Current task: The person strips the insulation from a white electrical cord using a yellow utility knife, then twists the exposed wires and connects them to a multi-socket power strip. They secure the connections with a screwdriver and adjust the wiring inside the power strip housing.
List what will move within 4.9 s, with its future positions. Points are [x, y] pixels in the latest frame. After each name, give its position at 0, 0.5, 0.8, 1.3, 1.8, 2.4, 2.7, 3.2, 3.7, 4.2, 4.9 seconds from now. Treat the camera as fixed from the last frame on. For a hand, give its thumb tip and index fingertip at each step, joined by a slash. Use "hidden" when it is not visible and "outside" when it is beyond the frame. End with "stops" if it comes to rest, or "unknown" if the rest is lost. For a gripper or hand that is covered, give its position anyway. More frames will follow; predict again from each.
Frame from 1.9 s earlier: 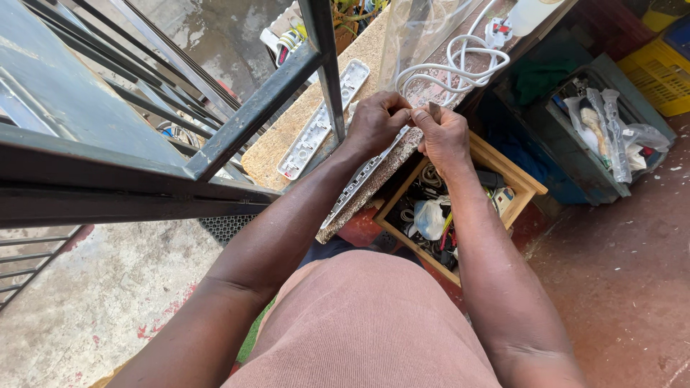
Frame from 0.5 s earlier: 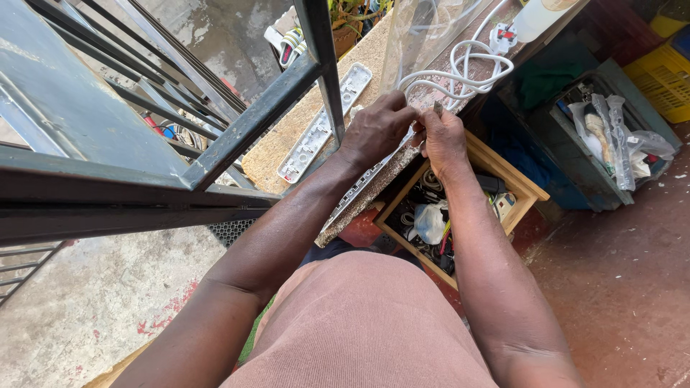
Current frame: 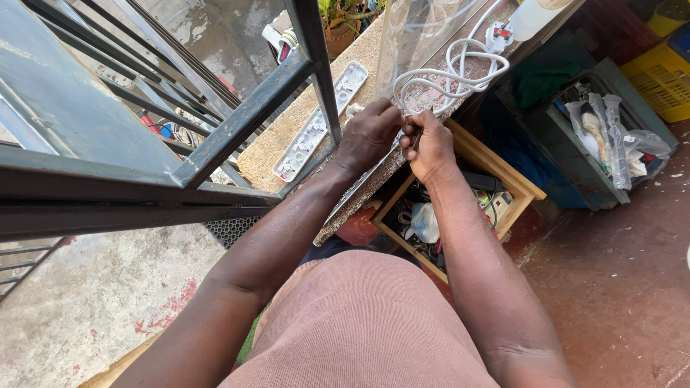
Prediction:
open white power strip with short wire stub: [361, 181] [363, 173] [357, 178] [357, 174] [352, 181] [361, 175] [381, 152] [388, 149] [357, 181] [364, 171] [373, 166]
left hand: [403, 121]/[396, 122] [402, 119]/[397, 115] [400, 121]/[389, 126] [397, 116]/[393, 122] [393, 119]/[390, 120] [392, 114]/[390, 123] [391, 112]/[390, 121] [390, 111]/[393, 117] [398, 113]/[391, 133] [401, 104]/[400, 123] [395, 107]/[395, 124]
right hand: [417, 114]/[412, 122] [411, 114]/[407, 112] [408, 115]/[405, 117] [410, 116]/[401, 118] [394, 120]/[402, 128] [411, 113]/[401, 121] [412, 114]/[403, 121] [415, 113]/[407, 120] [402, 108]/[402, 125] [405, 99]/[403, 118] [411, 97]/[406, 110]

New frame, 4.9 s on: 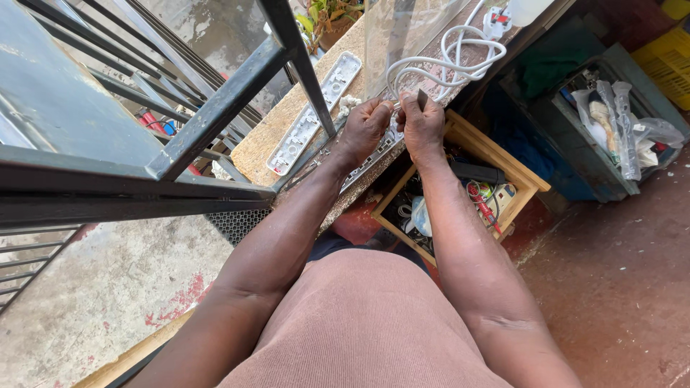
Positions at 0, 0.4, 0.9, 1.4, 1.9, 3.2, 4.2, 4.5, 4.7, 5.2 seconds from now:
open white power strip with short wire stub: [369, 163] [371, 163] [369, 164] [373, 160] [377, 152] [382, 151] [365, 167] [361, 170] stops
small metal knife blade: [422, 100] [424, 105] [426, 106] [432, 109] [435, 112] [435, 121] [431, 111] [429, 109] stops
left hand: [390, 103]/[390, 120] [388, 108]/[389, 124] [387, 109]/[387, 125] [391, 111]/[390, 129] [377, 130]/[377, 130] [393, 135]/[386, 130] [408, 116]/[389, 130] [407, 127]/[390, 136] [404, 124]/[392, 137] [401, 123]/[389, 138]
right hand: [405, 93]/[401, 105] [408, 98]/[403, 110] [411, 100]/[405, 113] [418, 105]/[412, 120] [419, 104]/[415, 118] [414, 122]/[413, 121] [408, 112]/[408, 107] [403, 112]/[402, 107] [405, 109]/[403, 106] [405, 105]/[405, 102]

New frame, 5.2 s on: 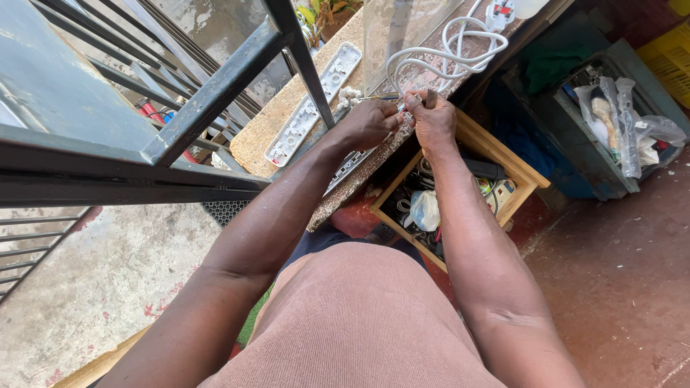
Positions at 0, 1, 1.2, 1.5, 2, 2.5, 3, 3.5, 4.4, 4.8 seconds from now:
open white power strip with short wire stub: [357, 162] [377, 146] [378, 147] [377, 145] [377, 147] [377, 148] [376, 146] [377, 144] [372, 148] [370, 148]
small metal knife blade: [430, 99] [437, 111] [443, 110] [427, 121] [422, 124] [415, 116] [410, 117] stops
left hand: [403, 116]/[390, 131] [405, 121]/[400, 120] stops
right hand: [407, 98]/[407, 96] [412, 113]/[413, 110] [422, 116]/[431, 106] [429, 130]/[424, 121] [428, 132]/[427, 124] [418, 128]/[421, 121] [410, 129]/[413, 118] [410, 129]/[412, 119] [408, 131]/[410, 120] [405, 134]/[408, 122]

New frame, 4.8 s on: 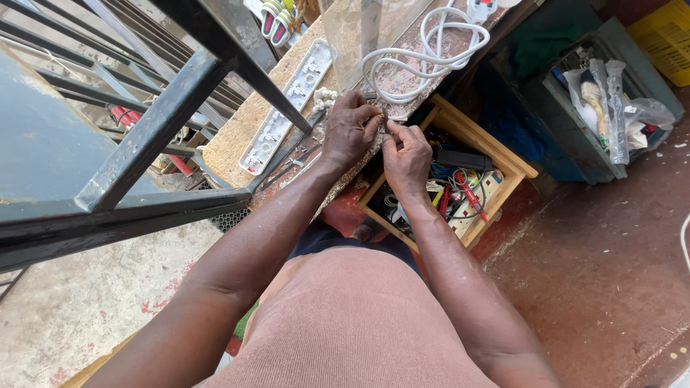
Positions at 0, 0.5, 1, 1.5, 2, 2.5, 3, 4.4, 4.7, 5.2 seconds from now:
open white power strip with short wire stub: [350, 151] [352, 153] [341, 154] [329, 155] [327, 154] [332, 169] [324, 166] [340, 164] [347, 161] [354, 158]
small metal knife blade: [385, 119] [384, 119] [384, 120] [385, 121] [405, 119] [401, 131] [391, 153] [380, 146] [396, 142] [408, 128]
left hand: [380, 119]/[379, 114] [381, 119]/[379, 114] [382, 119]/[381, 113] [384, 119]/[383, 117] [380, 120]/[378, 116] [341, 129]/[357, 99] [312, 162]/[321, 145] [338, 155]/[338, 135] [343, 158]/[341, 139] [352, 151]/[349, 144]
right hand: [386, 135]/[389, 122] [385, 135]/[388, 120] [386, 130]/[387, 117] [387, 135]/[387, 121] [398, 138]/[409, 121] [380, 135]/[388, 130] [375, 147]/[379, 145] [360, 149]/[366, 136] [376, 139]/[379, 137] [392, 136]/[388, 128]

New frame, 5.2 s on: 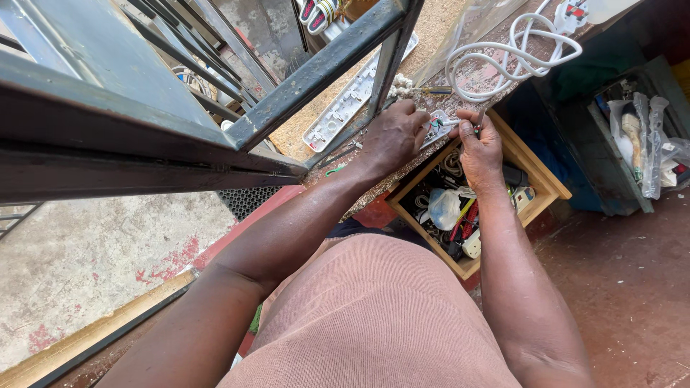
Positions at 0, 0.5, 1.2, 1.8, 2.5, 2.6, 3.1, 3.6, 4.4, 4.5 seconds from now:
open white power strip with short wire stub: [423, 138] [419, 145] [393, 154] [395, 161] [379, 157] [378, 158] [377, 160] [379, 157] [385, 157] [387, 156]
small metal knife blade: [481, 116] [473, 119] [470, 122] [454, 124] [459, 131] [461, 132] [465, 131] [470, 126] [477, 123] [478, 131]
left hand: [429, 128]/[426, 121] [434, 111]/[428, 114] [425, 112]/[422, 120] [427, 117]/[429, 119] [415, 146]/[415, 118] [415, 148]/[416, 117] [424, 143]/[419, 125] [435, 123]/[432, 124] [444, 111]/[428, 126] [439, 108]/[427, 112]
right hand: [462, 123]/[459, 114] [458, 118]/[452, 114] [453, 122]/[460, 111] [436, 122]/[441, 115] [440, 129]/[447, 122] [440, 129]/[448, 123] [443, 130]/[446, 123] [445, 126]/[446, 120] [448, 133]/[453, 117] [453, 129]/[458, 115]

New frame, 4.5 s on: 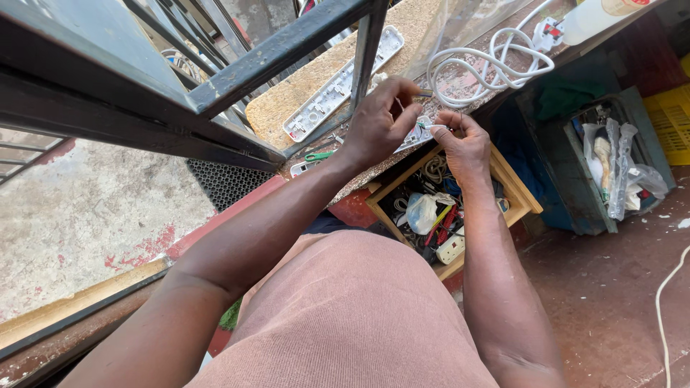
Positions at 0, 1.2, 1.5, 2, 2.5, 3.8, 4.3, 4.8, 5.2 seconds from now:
small metal knife blade: [457, 129] [452, 116] [432, 119] [456, 131] hidden hidden hidden hidden hidden
left hand: [420, 100]/[409, 104] [391, 114]/[392, 124] [402, 152]/[393, 124] [402, 155]/[391, 127] [402, 155]/[392, 127] [401, 156]/[392, 128] [401, 154]/[391, 128] [399, 147]/[392, 131] [410, 155]/[401, 119]
right hand: [434, 126]/[439, 114] [441, 119]/[440, 105] [417, 128]/[425, 114] [434, 128]/[436, 125] [442, 121]/[437, 118] [439, 119]/[439, 115] [437, 125]/[438, 119] [438, 122]/[438, 116] [435, 135]/[439, 126]

